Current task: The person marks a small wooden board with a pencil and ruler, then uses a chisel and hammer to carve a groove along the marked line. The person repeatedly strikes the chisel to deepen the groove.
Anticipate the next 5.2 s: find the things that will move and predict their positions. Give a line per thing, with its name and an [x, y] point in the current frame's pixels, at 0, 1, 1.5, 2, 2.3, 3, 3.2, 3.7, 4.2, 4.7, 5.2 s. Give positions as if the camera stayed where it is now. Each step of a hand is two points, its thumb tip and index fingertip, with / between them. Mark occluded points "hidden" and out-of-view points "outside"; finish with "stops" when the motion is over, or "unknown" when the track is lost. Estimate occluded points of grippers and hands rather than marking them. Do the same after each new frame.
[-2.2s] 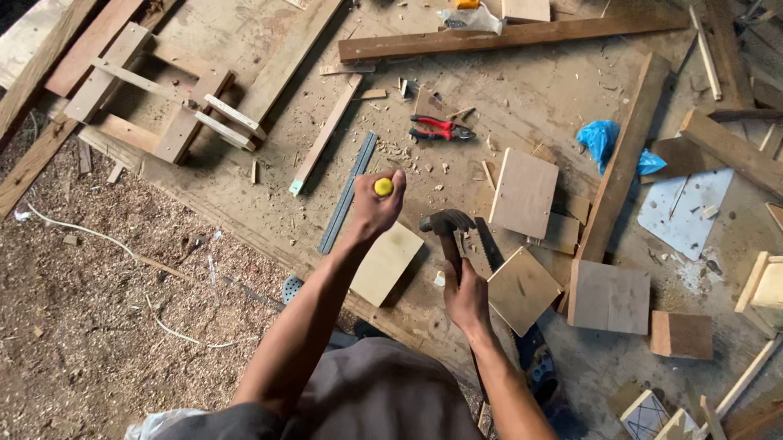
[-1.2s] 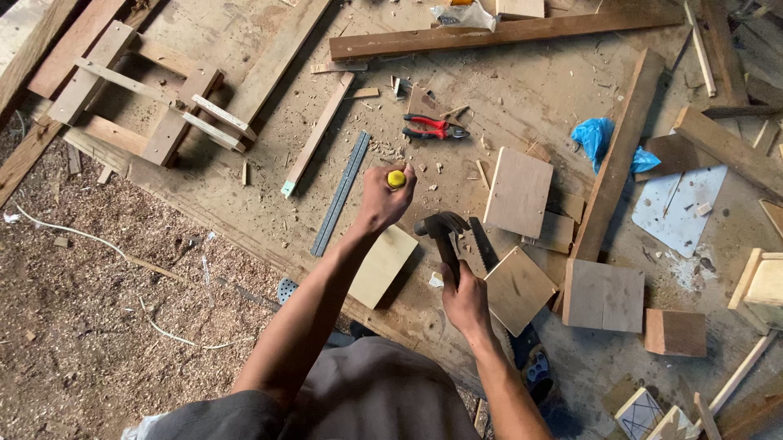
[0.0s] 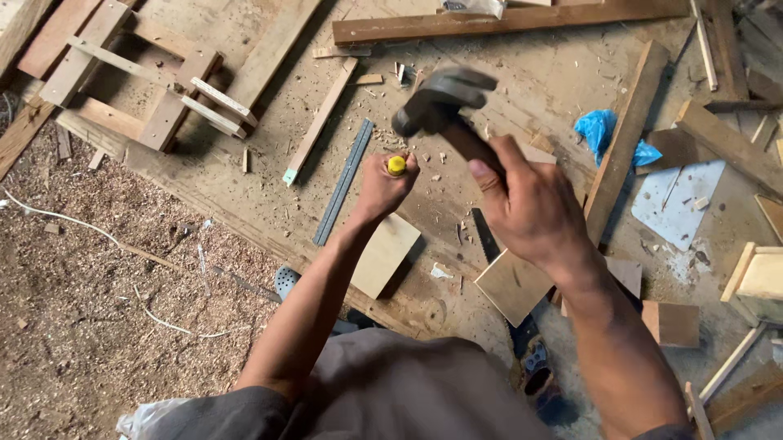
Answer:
yellow-handled chisel: [395, 165] [395, 166] [395, 176] [396, 189] [412, 256] [360, 180] [369, 180] [385, 167] [411, 154] [406, 160] [404, 167]
claw hammer: [471, 144] [493, 100] [461, 162] [445, 203] [489, 197] [496, 253] [486, 261] [452, 266] stops
left hand: [415, 161]/[403, 183] [411, 163]/[400, 184] [413, 171]/[404, 189] [413, 181]/[405, 192] [432, 261]/[426, 263] [380, 161]/[372, 189] [390, 163]/[381, 191] [409, 152]/[394, 181] [435, 150]/[416, 174] [431, 152]/[410, 176] [424, 157]/[408, 181]
right hand: [477, 163]/[485, 151] [474, 131]/[489, 127] [457, 162]/[473, 162] [444, 217]/[461, 207] [487, 214]/[497, 214] [495, 264]/[502, 264] [480, 272]/[486, 268] [447, 275]/[464, 261] [403, 205]/[405, 196] [401, 209]/[397, 204] [441, 271]/[469, 247]

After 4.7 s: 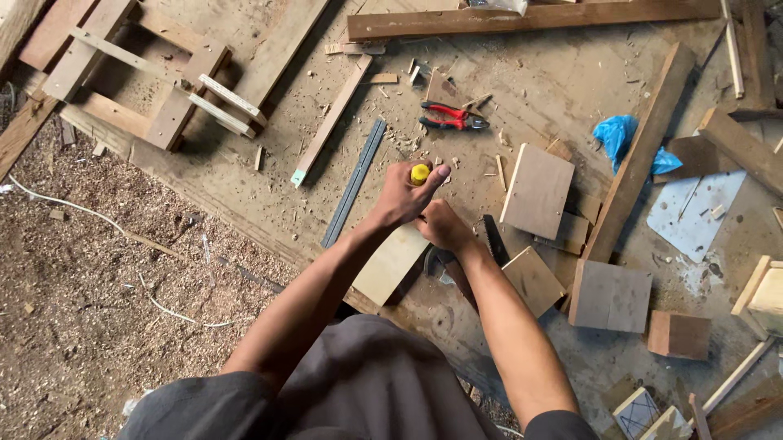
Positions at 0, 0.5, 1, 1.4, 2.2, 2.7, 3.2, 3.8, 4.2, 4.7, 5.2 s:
yellow-handled chisel: [420, 175] [417, 182] [418, 192] [421, 196] [378, 156] [384, 160] [384, 172] [389, 181] [395, 189] [405, 214] [384, 171]
claw hammer: [458, 275] [458, 276] [492, 249] [504, 239] [441, 229] [433, 223] [443, 210] [454, 178] [444, 200] [479, 210] [445, 237]
small pale cream wooden board: [390, 262] [386, 266] [386, 266] [386, 266] [376, 255] [375, 257] [363, 260] stops
left hand: [446, 168]/[423, 191] [438, 173]/[421, 196] [439, 184]/[420, 202] [438, 197]/[430, 204] [402, 133]/[392, 165] [405, 140]/[392, 170] [404, 158]/[393, 182] [408, 171]/[395, 190] [414, 183]/[403, 193] [423, 212]/[420, 216] [404, 173]/[391, 182]
right hand: [411, 219]/[407, 213] [449, 283]/[479, 259] [493, 252]/[504, 236] [498, 236]/[511, 229] [423, 234]/[446, 236] [408, 231]/[436, 232] [439, 207]/[448, 211] [463, 188]/[475, 170] [448, 198]/[465, 191] [479, 215]/[493, 215] [433, 240]/[451, 244]

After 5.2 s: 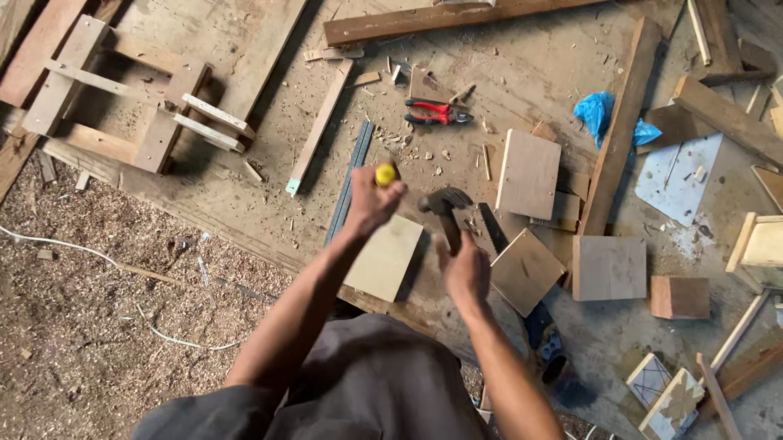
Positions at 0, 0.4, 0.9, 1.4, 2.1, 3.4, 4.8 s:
yellow-handled chisel: [384, 176] [378, 169] [379, 170] [378, 169] [378, 173] [380, 185] [360, 174]
claw hammer: [451, 232] [427, 226] [428, 226] [429, 226] [454, 189] [462, 139] [428, 231]
left hand: [405, 175]/[392, 187] [378, 165]/[387, 190] [378, 167]/[388, 190] [376, 166]/[386, 189] [396, 166]/[387, 191] [400, 180]/[392, 198] [360, 175]/[372, 192]
right hand: [438, 238]/[454, 240] [401, 239]/[430, 239] [401, 239]/[431, 240] [403, 238]/[432, 238] [446, 192]/[450, 200] [461, 151]/[479, 158] [403, 243]/[429, 236]

